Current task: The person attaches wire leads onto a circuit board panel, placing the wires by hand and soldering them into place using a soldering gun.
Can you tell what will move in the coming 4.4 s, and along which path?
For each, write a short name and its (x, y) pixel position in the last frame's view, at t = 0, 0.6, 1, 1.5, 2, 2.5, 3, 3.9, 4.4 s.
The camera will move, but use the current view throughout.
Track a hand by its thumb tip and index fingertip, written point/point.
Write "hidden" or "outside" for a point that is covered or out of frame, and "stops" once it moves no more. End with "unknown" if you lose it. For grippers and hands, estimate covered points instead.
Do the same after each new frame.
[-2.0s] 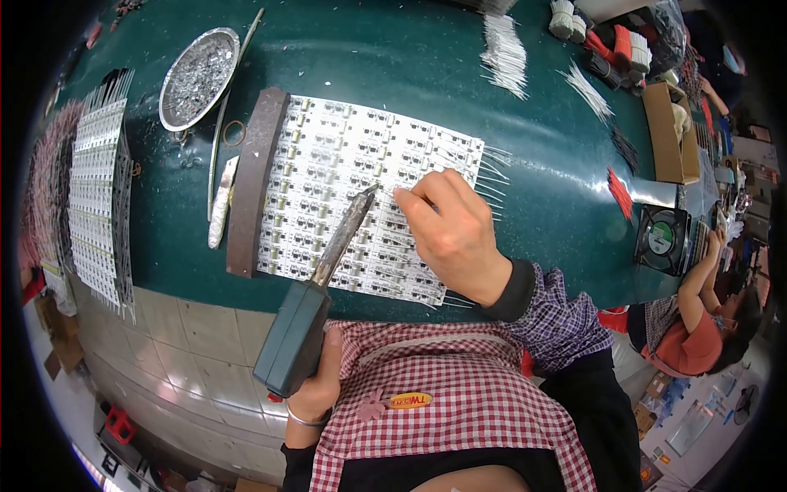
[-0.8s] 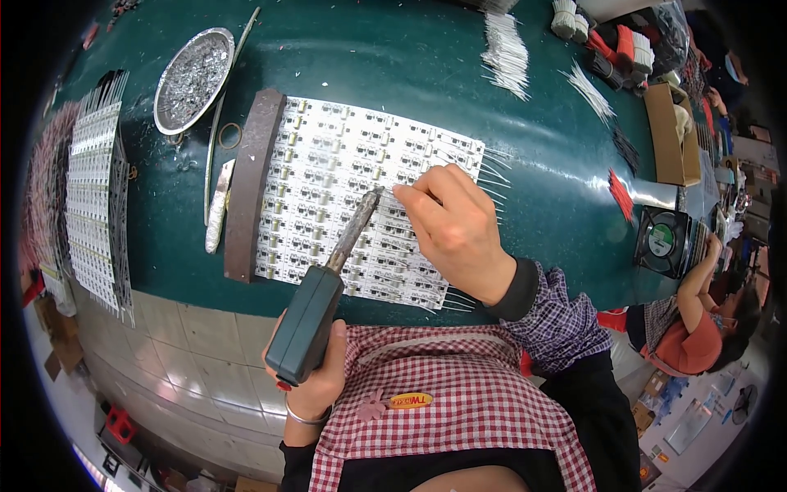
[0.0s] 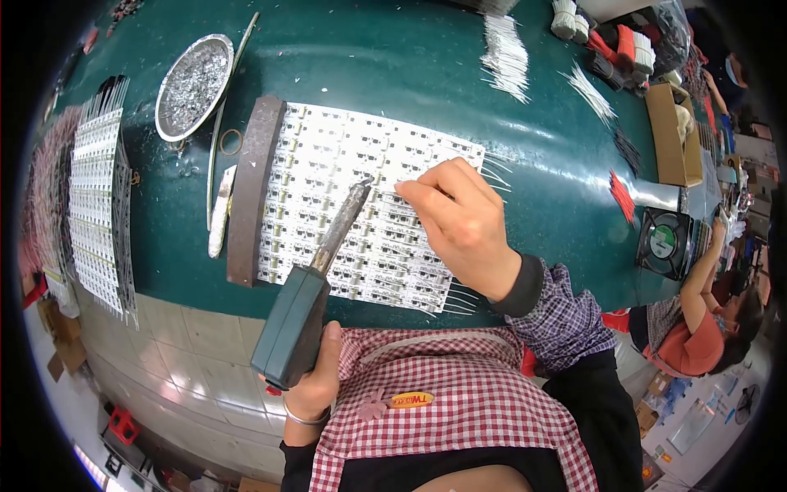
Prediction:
dark green soldering gun: (303, 293) (313, 288) (317, 286) (306, 293) (316, 288) (305, 293) (296, 287) (317, 279) (301, 285)
left hand: (333, 333)/(305, 305) (335, 323)/(315, 310) (338, 321)/(317, 310) (332, 327)/(307, 304) (331, 327)/(308, 306) (331, 327)/(308, 307) (326, 326)/(297, 299) (337, 316)/(313, 304) (330, 320)/(302, 294)

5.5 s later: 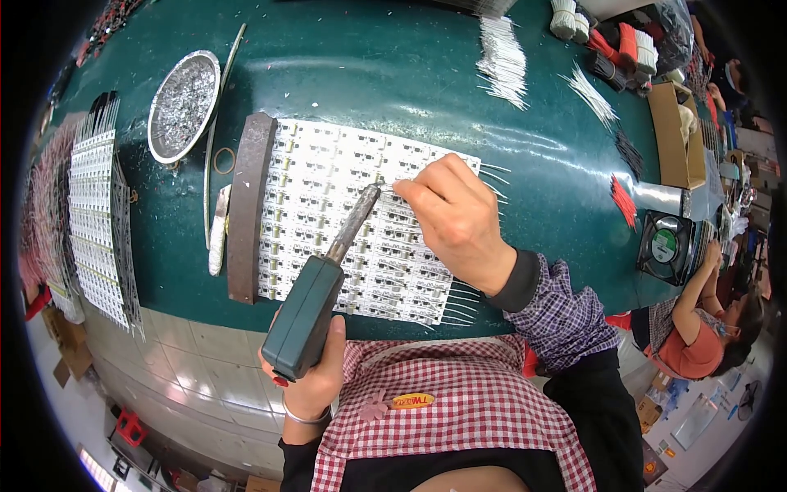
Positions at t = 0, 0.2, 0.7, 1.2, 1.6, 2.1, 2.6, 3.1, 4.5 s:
dark green soldering gun: (316, 283) (309, 287) (299, 286) (311, 278) (311, 280) (298, 280) (306, 272) (314, 266) (312, 259)
small bunch of white wire leads: (391, 184) (390, 185) (404, 193) (391, 179) (390, 176) (395, 177) (395, 169) (394, 170) (393, 160)
left hand: (335, 320)/(315, 309) (334, 325)/(310, 306) (328, 328)/(295, 299) (331, 322)/(305, 296) (334, 320)/(311, 303) (325, 321)/(292, 293) (329, 314)/(302, 288) (336, 304)/(318, 294) (334, 298)/(316, 287)
right hand: (419, 202)/(408, 190) (418, 201)/(407, 189) (434, 207)/(417, 194) (423, 198)/(408, 183) (419, 198)/(408, 182) (424, 194)/(413, 179) (421, 187)/(410, 174) (423, 188)/(411, 176) (408, 170)/(409, 165)

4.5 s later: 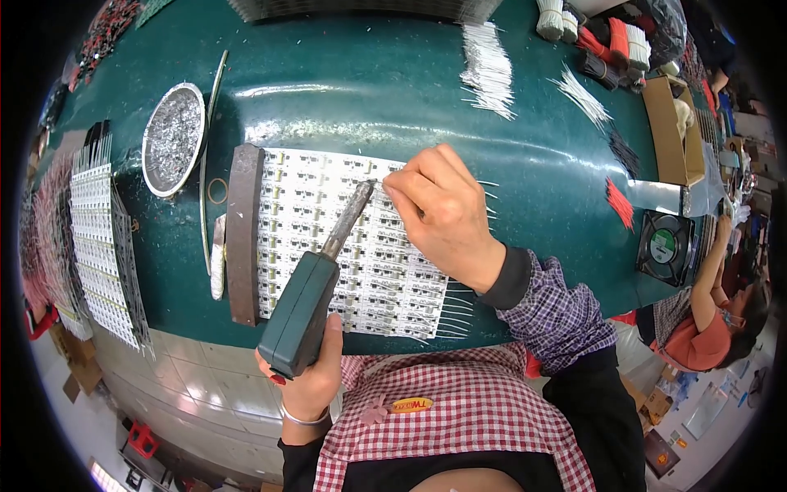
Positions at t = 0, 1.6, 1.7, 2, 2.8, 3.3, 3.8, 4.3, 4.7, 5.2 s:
dark green soldering gun: (310, 280) (280, 278) (280, 279) (293, 274) (310, 264) (291, 277) (306, 275) (314, 270) (292, 281) (266, 274)
small bunch of white wire leads: hidden (411, 154) (409, 161) (403, 171) (404, 169) (415, 174) (391, 173) (392, 173) (393, 171) (353, 159)
left hand: (332, 317)/(315, 307) (311, 317)/(281, 294) (312, 318)/(282, 295) (326, 316)/(297, 291) (335, 306)/(318, 297) (323, 315)/(294, 291) (331, 320)/(303, 296) (337, 311)/(318, 302) (320, 320)/(294, 300) (296, 312)/(266, 291)
right hand: (398, 189)/(397, 185) (442, 160)/(444, 154) (431, 169)/(432, 163) (421, 181)/(421, 177) (423, 179)/(420, 174) (436, 187)/(434, 179) (410, 184)/(409, 182) (410, 183)/(413, 184) (414, 182)/(413, 182) (372, 169)/(365, 164)

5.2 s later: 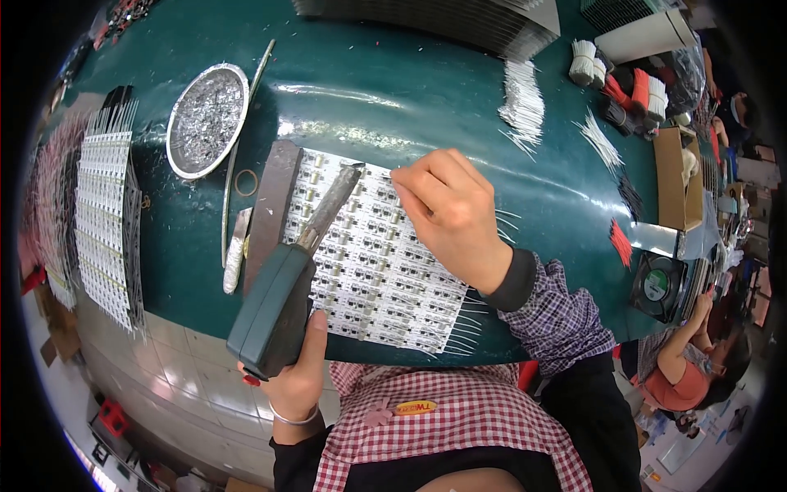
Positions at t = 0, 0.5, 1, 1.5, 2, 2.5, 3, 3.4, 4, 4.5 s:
dark green soldering gun: (284, 274) (296, 263) (294, 265) (283, 272) (298, 269) (303, 267) (301, 266) (303, 266) (299, 263) (279, 271)
left hand: (310, 316)/(284, 292) (322, 310)/(298, 289) (325, 308)/(300, 292) (316, 316)/(285, 293) (322, 316)/(297, 295) (327, 312)/(310, 302) (320, 312)/(300, 297) (324, 312)/(303, 299) (322, 309)/(300, 297) (301, 313)/(276, 300)
right hand: (405, 186)/(402, 180) (400, 183)/(396, 176) (402, 185)/(396, 176) (418, 204)/(405, 189) (404, 196)/(395, 184) (400, 192)/(393, 184) (405, 203)/(394, 184) stops

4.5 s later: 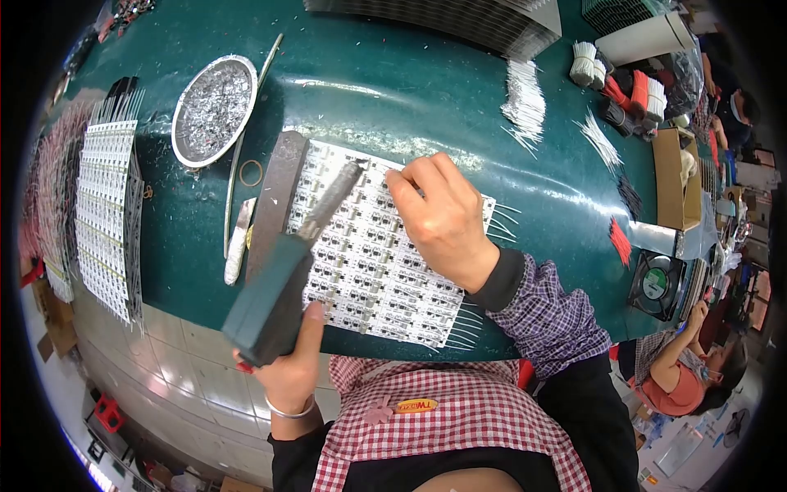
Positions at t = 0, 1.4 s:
dark green soldering gun: (282, 263) (298, 267)
left hand: (303, 306)/(278, 292) (316, 311)/(295, 291)

